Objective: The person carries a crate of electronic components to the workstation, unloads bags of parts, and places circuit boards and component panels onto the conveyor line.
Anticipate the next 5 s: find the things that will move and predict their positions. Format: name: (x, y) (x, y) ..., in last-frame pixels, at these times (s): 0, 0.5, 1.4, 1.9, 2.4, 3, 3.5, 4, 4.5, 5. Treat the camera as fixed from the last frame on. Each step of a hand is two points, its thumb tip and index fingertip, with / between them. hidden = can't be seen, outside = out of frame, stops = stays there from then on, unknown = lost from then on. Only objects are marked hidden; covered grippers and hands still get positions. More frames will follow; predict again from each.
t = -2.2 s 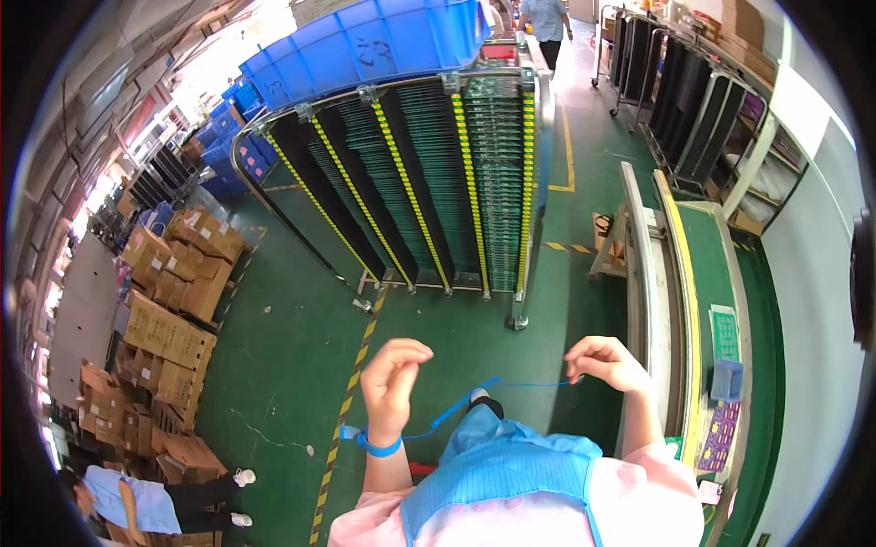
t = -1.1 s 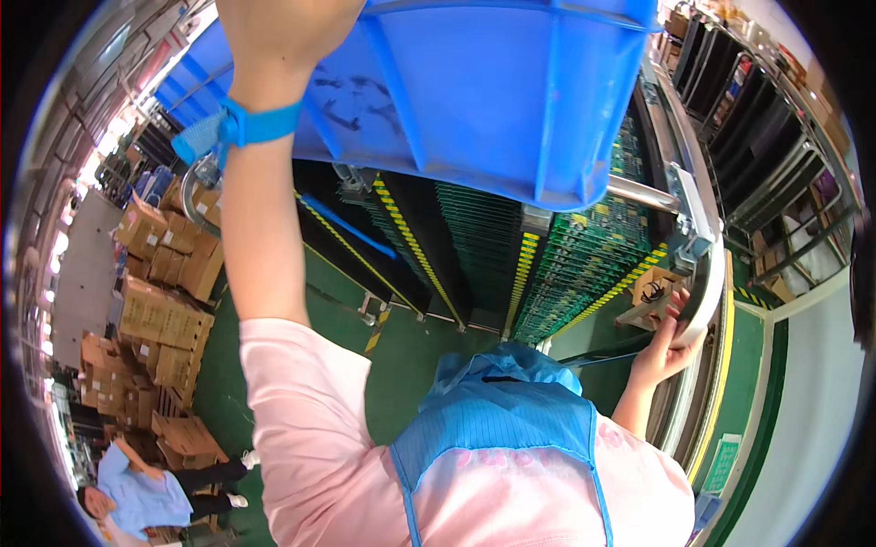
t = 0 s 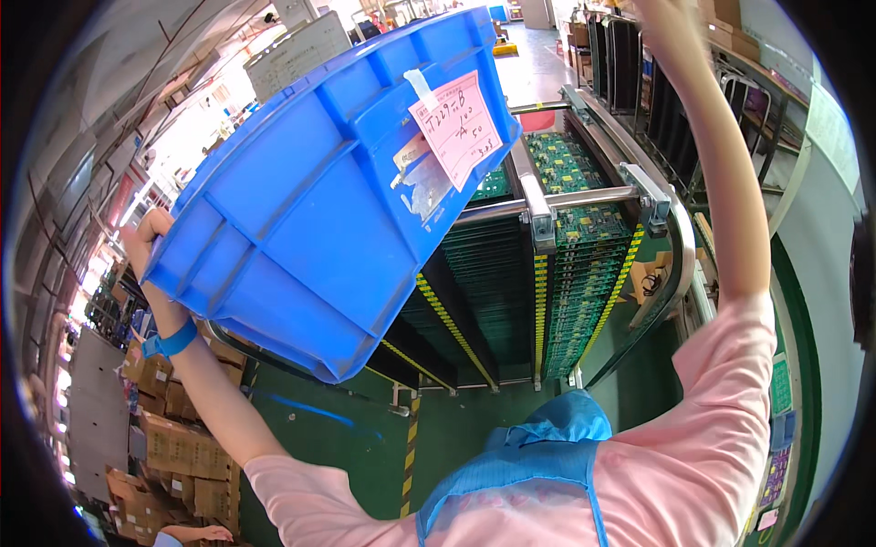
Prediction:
blue plastic crate: (328, 191) (341, 212) (330, 338) (357, 333) (425, 449) (420, 416) (401, 413) (442, 470) (440, 483) (426, 503)
left hand: (131, 221)/(165, 242) (164, 237)/(179, 227) (165, 489)/(146, 417) outside/(202, 507) outside (502, 523)/outside (461, 543)/outside outside (472, 546)/(448, 541) outside
right hand: outside (421, 35)/(404, 49) (527, 65)/(424, 55) (431, 17)/(344, 49) (345, 259)/(326, 313) (325, 288)/(319, 334) (312, 283)/(307, 331) (386, 328)/(367, 362) (490, 414)/(473, 413) (478, 455)/(476, 451)

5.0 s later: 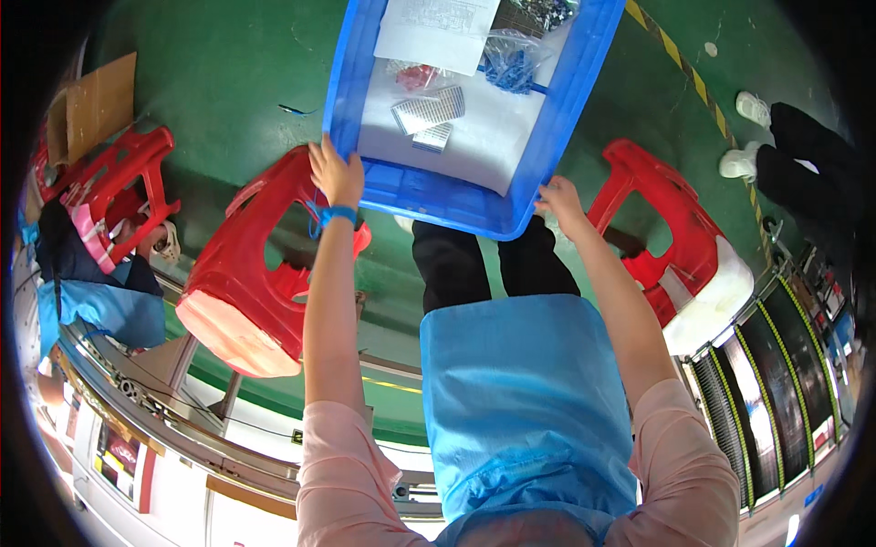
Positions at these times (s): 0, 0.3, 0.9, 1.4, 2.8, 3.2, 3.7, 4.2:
printed paper sheet with red stamp: (435, 27) (435, 27) (439, 85) (446, 144) (451, 148) (449, 137) (465, 126) (465, 126)
bag of blue components: (511, 66) (511, 66) (511, 66) (511, 66) (418, 195) (417, 197) (422, 193) (421, 183)
bag of red components: (415, 77) (415, 77) (415, 77) (415, 77) (415, 77) (411, 70) (407, 62) (470, 141)
larger bag of white connectors: hidden hidden hidden hidden (457, 60) (455, 65) (453, 72) (487, 177)
smaller bag of white connectors: hidden hidden hidden hidden (412, 76) (412, 76) (422, 102) (434, 140)
left hand: (353, 155)/(322, 133) (391, 198)/(358, 188) (429, 173)/(398, 153) (463, 180)/(454, 153) (385, 187)/(396, 189) (385, 186)/(396, 189) (386, 185)/(396, 186) (387, 185)/(400, 177)
right hand: (538, 192)/(542, 184) (538, 180)/(543, 169) (483, 117)/(480, 111) (521, 62)/(525, 37) (493, 144)/(488, 134) (451, 76)/(442, 63) (443, 47)/(439, 43) (495, 121)/(463, 115)

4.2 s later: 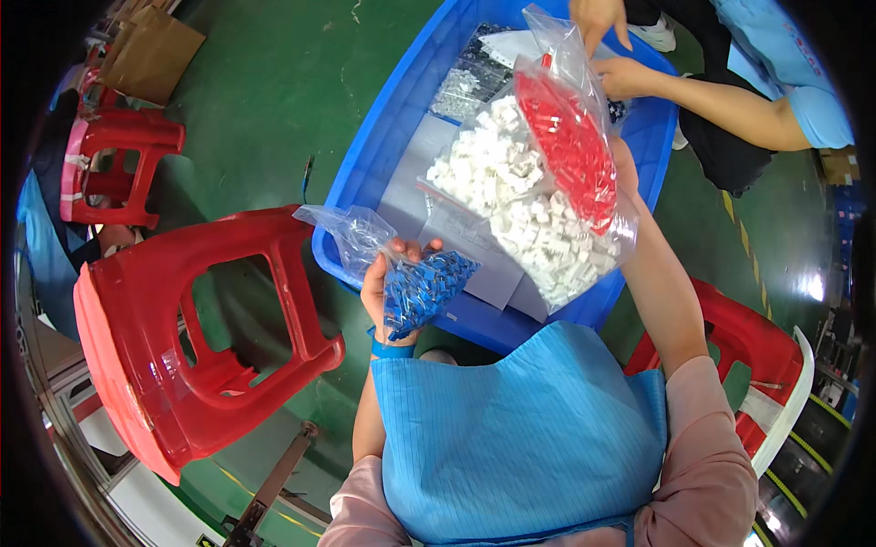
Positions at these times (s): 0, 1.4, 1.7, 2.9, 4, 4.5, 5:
bag of blue components: (420, 287) hidden hidden (459, 319) (419, 296) stops
bag of red components: (568, 137) hidden hidden hidden (421, 222) stops
larger bag of white connectors: (554, 246) (461, 293) (437, 269) (454, 269) (385, 248) stops
smaller bag of white connectors: (486, 164) (506, 220) (478, 206) (467, 215) (377, 203) stops
black gridded label sheet: (544, 109) (544, 109) (544, 109) (544, 109) (544, 109) (536, 107) (531, 127)
left hand: (380, 255)/(402, 248) (450, 247)/(464, 218) (420, 249)/(438, 226) (413, 260)/(418, 242) (340, 247)/(362, 223) unknown
right hand: (590, 138)/(542, 124) (480, 275)/(482, 258) (454, 297)/(438, 265) (487, 270)/(481, 253) (573, 132)/(578, 136) (568, 135)/(569, 138) (546, 160)/(548, 160)

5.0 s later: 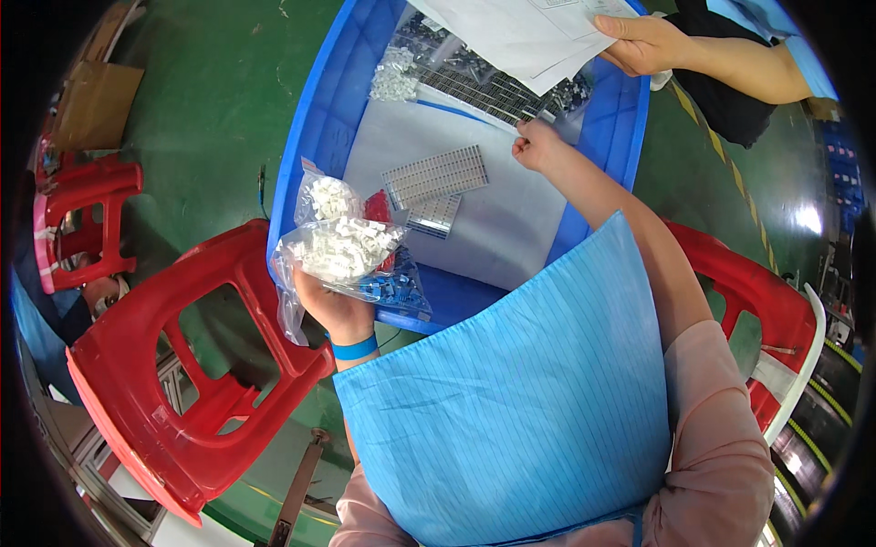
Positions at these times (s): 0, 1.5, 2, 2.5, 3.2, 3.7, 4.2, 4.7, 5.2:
bag of blue components: (394, 287) (393, 282) (391, 281) (394, 280) (403, 283) (400, 465) hidden hidden hidden
bag of red components: (378, 212) (377, 217) (375, 215) (376, 215) (395, 205) (428, 360) hidden hidden hidden
larger bag of white connectors: (345, 249) (327, 248) (328, 248) (343, 242) (379, 236) (363, 339) outside outside outside
smaller bag of white connectors: (330, 198) (327, 195) (326, 195) (326, 196) (358, 187) (425, 281) outside hidden hidden
zip bag of black and silver components: (564, 98) (564, 98) (564, 98) (530, 127) (481, 169) (344, 278) hidden hidden hidden
black gridded label sheet: (482, 90) hidden hidden (526, 98) stops
left hand: (297, 259)/(315, 228) (296, 255)/(314, 222) (297, 253)/(314, 220) (295, 257)/(314, 224) (310, 248)/(328, 220) (286, 296)/(299, 270) unknown
right hand: (514, 121)/(516, 120) (671, 448)/(603, 476) (685, 466)/(621, 504) (548, 91)/(558, 62) (500, 154)/(508, 164) (422, 244)/(403, 196) unknown

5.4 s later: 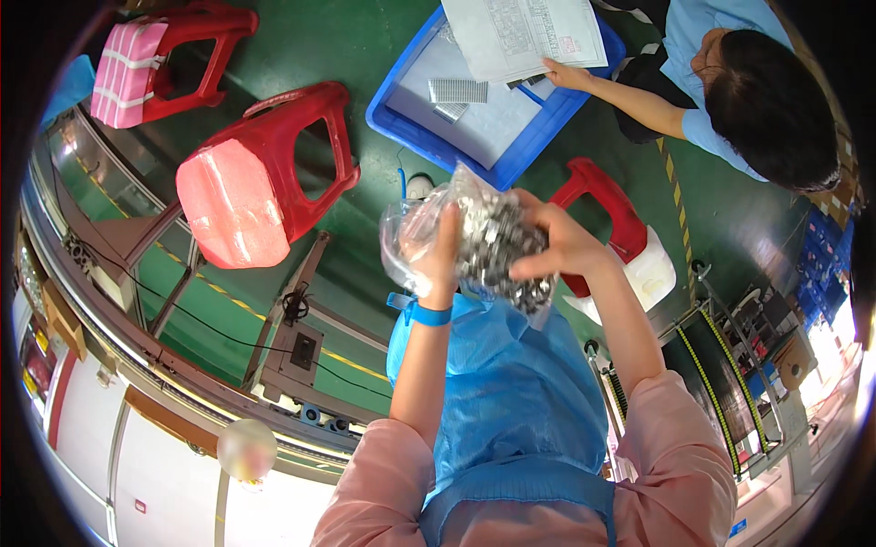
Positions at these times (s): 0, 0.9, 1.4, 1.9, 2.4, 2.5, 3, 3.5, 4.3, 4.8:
bag of blue components: (463, 283) (412, 263) (409, 265) (464, 325) (465, 344) (474, 343) (478, 347) (491, 360) (318, 477) (219, 494)
bag of red components: hidden (395, 212) (385, 211) (424, 328) (430, 355) (444, 357) (461, 358) (470, 370) (244, 529) (176, 515)
larger bag of white connectors: (458, 226) (448, 115) (444, 77) stops
smaller bag of white connectors: (479, 212) (456, 92) (450, 67) stops
zip bag of black and silver components: (509, 257) (451, 110) (469, 164) (531, 323) (588, 353) (609, 362) (657, 383) (691, 382) (426, 227) (167, 406)
small bag of green components: hidden hidden hidden (505, 310) (528, 340) (542, 342) (571, 350) (603, 368) hidden hidden
left hand: (449, 212)/(435, 194) (350, 235)/(368, 234) (337, 230)/(360, 236) (344, 276)/(380, 292) (368, 288)/(433, 278) (376, 291)/(436, 276) (398, 292)/(458, 295) (415, 302)/(474, 304) (248, 475)/(256, 461) (204, 504)/(205, 493)
right hand: (520, 274)/(504, 242) (459, 106)/(460, 100) (485, 154)/(469, 155) (562, 295)/(513, 280) (523, 170)/(450, 162) (533, 190)/(458, 181) (616, 294)/(543, 282) (657, 313)/(656, 325) (448, 198)/(429, 183) (173, 372)/(174, 364)

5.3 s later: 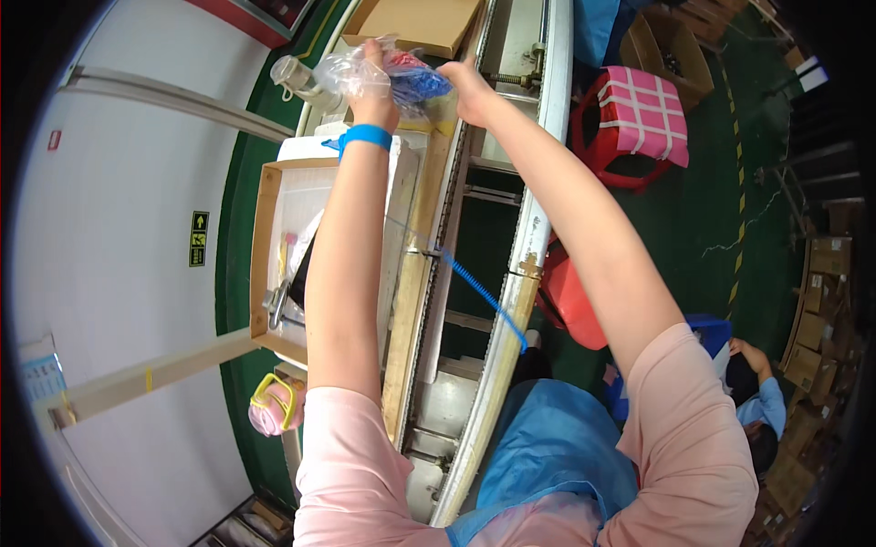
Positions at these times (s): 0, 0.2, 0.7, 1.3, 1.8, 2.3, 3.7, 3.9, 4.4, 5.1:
bag of blue components: (418, 85) (403, 95) (391, 100) (391, 100) hidden hidden hidden hidden hidden hidden
bag of red components: (402, 60) (389, 66) (605, 127) hidden hidden hidden hidden hidden hidden hidden
large labelled bag of black components: hidden hidden hidden hidden hidden (686, 346) (666, 380) (648, 400) (645, 386) (656, 392)
left hand: (361, 46)/(371, 46) (408, 93)/(360, 94) (706, 417)/(714, 384) (750, 523)/(747, 522) (672, 420)/(669, 422) (617, 373)/(628, 364) (633, 382)/(645, 361) (650, 368)/(648, 377) (639, 383)/(645, 372) (635, 398)/(653, 384)
right hand: (424, 74)/(449, 75) (437, 80)/(466, 78) (639, 404)/(637, 396) (638, 453)/(636, 447) (642, 375)/(648, 369) (636, 353)/(641, 344) (682, 390)/(680, 386) (678, 417)/(675, 412) (662, 404)/(668, 390) (656, 413)/(671, 398)

